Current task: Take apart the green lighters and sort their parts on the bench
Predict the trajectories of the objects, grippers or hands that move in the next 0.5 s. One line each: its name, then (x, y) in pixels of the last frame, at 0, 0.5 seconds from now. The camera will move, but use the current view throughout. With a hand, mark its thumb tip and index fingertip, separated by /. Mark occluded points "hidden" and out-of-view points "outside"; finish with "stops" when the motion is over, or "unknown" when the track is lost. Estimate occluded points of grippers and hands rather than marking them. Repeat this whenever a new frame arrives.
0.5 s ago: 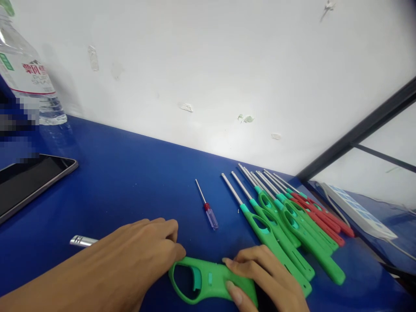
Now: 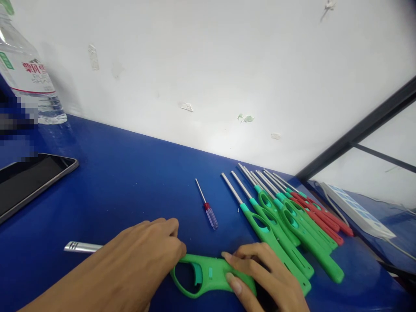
green lighter with metal nozzle: (190, 271) (197, 250)
green lighter casing half: (211, 273) (216, 257)
left hand: (154, 258)/(179, 257) (163, 252)/(185, 241)
right hand: (233, 275)/(224, 259) (228, 273)/(223, 247)

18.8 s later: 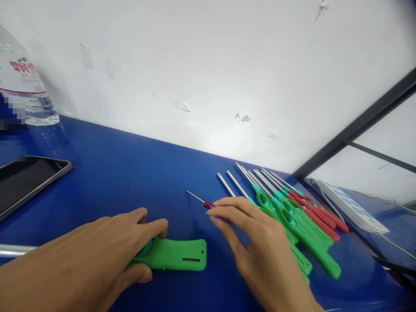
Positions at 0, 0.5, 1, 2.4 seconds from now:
green lighter with metal nozzle: hidden (160, 219) (174, 210) (160, 190)
green lighter casing half: hidden (178, 212) (191, 212) (180, 183)
small purple-handled screwdriver: (208, 205) (209, 219) stops
right hand: (221, 219)/(206, 216) (225, 215)/(208, 204) (225, 221)/(218, 193) (196, 252)/(194, 259)

